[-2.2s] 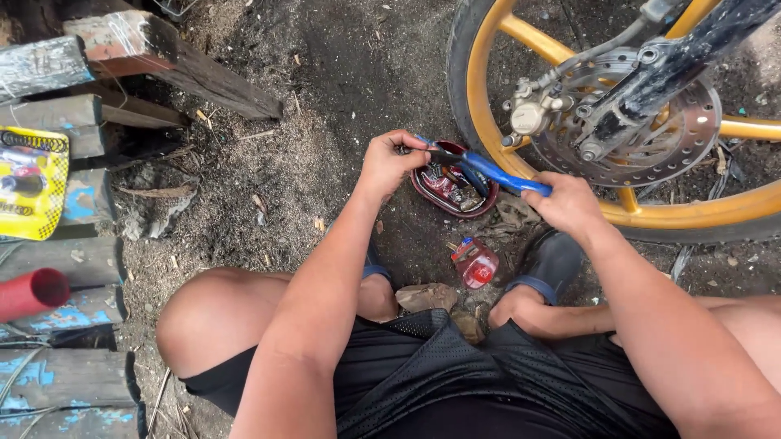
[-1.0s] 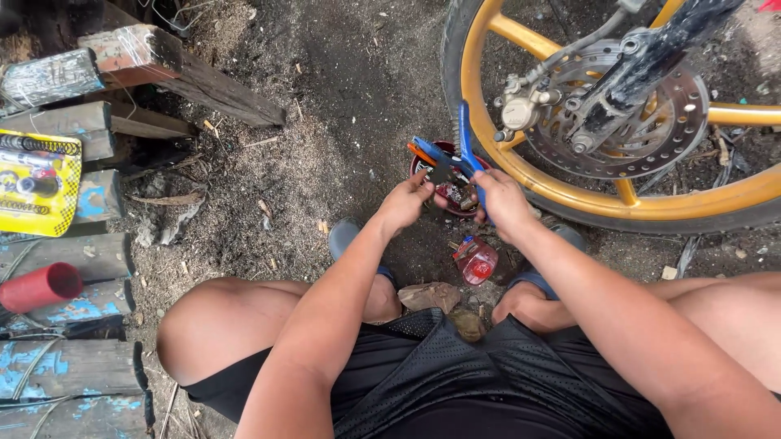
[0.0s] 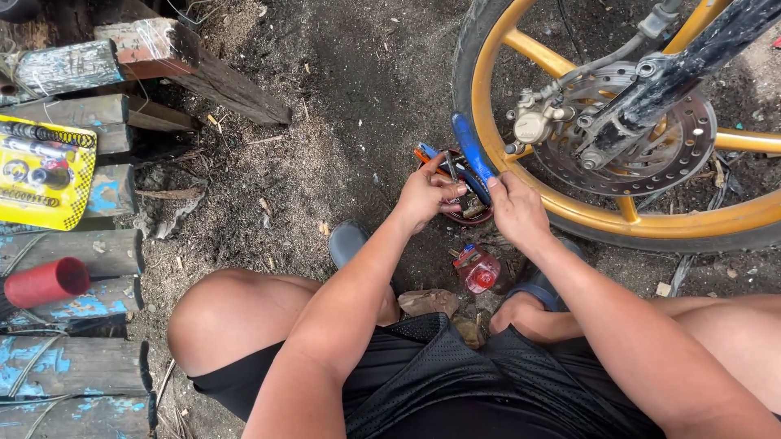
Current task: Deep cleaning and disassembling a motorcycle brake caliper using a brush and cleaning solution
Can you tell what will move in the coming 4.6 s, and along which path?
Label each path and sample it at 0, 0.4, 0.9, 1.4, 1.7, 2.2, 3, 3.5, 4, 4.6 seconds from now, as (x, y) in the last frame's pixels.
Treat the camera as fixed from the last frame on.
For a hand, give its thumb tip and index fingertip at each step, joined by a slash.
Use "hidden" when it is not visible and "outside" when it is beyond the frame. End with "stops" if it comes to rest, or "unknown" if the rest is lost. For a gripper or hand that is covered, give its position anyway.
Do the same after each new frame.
blue-handled wire brush: (480, 165) (469, 173) (473, 166) (482, 185) (475, 184) (479, 165) (486, 173) (467, 183) (465, 189) (463, 191)
black metal caliper bracket: (448, 172) (449, 176) (447, 169) (438, 169) (437, 169) (435, 170) (431, 172) (429, 170) (431, 187) (430, 195)
left hand: (466, 188)/(441, 158) (468, 190)/(439, 168) (465, 182)/(438, 156) (454, 179)/(431, 157) (455, 185)/(434, 162) (452, 177)/(431, 155) (427, 157)/(431, 160) (406, 150)/(432, 172) (399, 145)/(435, 177) (399, 145)/(435, 171)
right hand: (496, 180)/(493, 198) (486, 189)/(488, 203) (488, 180)/(493, 187) (496, 199)/(504, 205) (488, 201)/(494, 205) (492, 179)/(496, 187) (500, 189)/(501, 194) (476, 190)/(486, 202) (474, 195)/(485, 209) (473, 198)/(488, 210)

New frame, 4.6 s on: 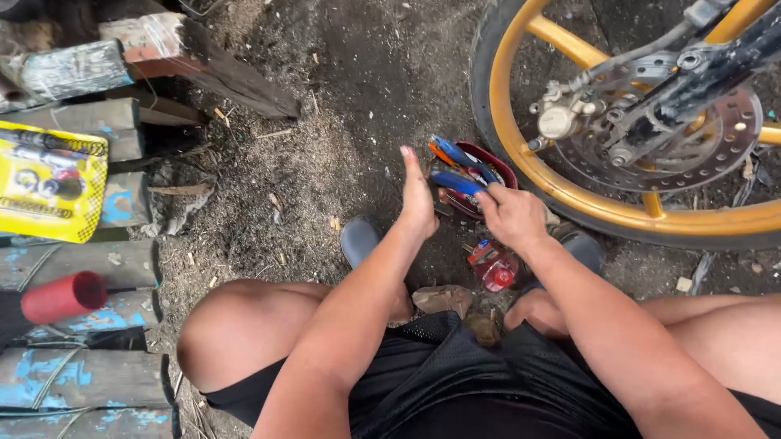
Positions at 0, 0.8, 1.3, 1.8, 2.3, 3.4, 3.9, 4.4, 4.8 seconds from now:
blue-handled wire brush: (471, 189) (485, 201) (471, 194) (484, 168) (483, 177) (494, 174) (472, 151) (487, 182) (497, 187)
black metal caliper bracket: (437, 195) (436, 189) (437, 185) (453, 177) (448, 177) (455, 170) (440, 162) (425, 155) (427, 163)
left hand: (403, 144)/(441, 169) (417, 156)/(428, 175) (424, 155)/(435, 174) (439, 159)/(451, 202) (441, 161)/(440, 197) (445, 161)/(450, 180) (454, 154)/(455, 142) (394, 129)/(431, 152) (388, 129)/(432, 153)
right hand: (482, 196)/(498, 208) (491, 198)/(486, 194) (478, 194)/(472, 189) (498, 177)/(492, 171) (496, 185)/(489, 176) (502, 180)/(501, 175) (469, 184)/(471, 159) (490, 207)/(494, 183) (505, 206)/(507, 189)

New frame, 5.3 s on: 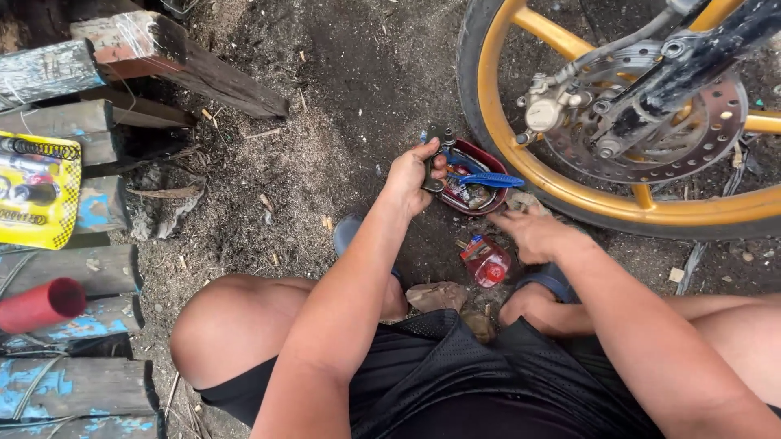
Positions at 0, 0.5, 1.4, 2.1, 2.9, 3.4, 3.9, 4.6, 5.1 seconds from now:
black metal caliper bracket: (433, 171) (457, 161) (459, 174) (458, 178) (450, 167) (446, 159) (464, 169) (452, 86) outside
red plastic bottle of cleaning solution: (484, 261) (485, 257) (511, 250) (515, 251) (481, 270) (480, 286) stops
left hand: (436, 137)/(426, 148) (463, 171)/(465, 151) (452, 179)/(473, 167) (459, 187)/(464, 174) (451, 170)/(451, 162) (445, 157)/(444, 142) (452, 188)/(458, 174) (430, 120)/(435, 104) outside
right hand: (530, 248)/(495, 216) (476, 264)/(472, 229) (474, 225)/(486, 223) (479, 223)/(502, 220) (497, 276)/(475, 250) (517, 280)/(494, 236) (522, 241)/(515, 216) (507, 178)/(520, 147) (534, 195)/(549, 164)

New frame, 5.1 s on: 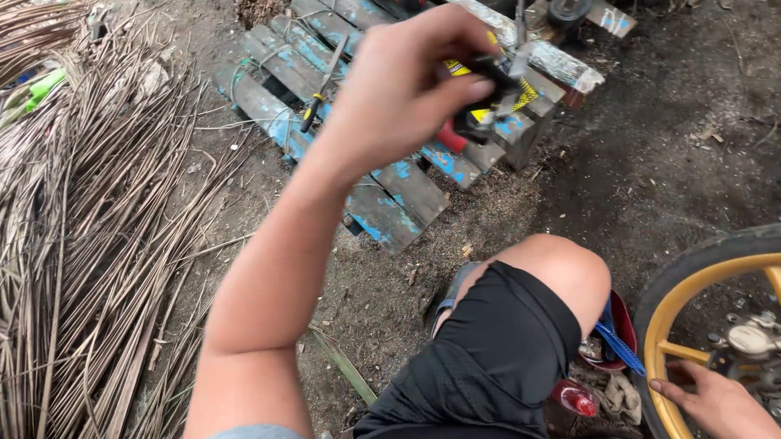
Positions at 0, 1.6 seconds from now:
black metal caliper bracket: (491, 94) (368, 197)
left hand: (477, 96)/(490, 58) (356, 131)/(349, 111)

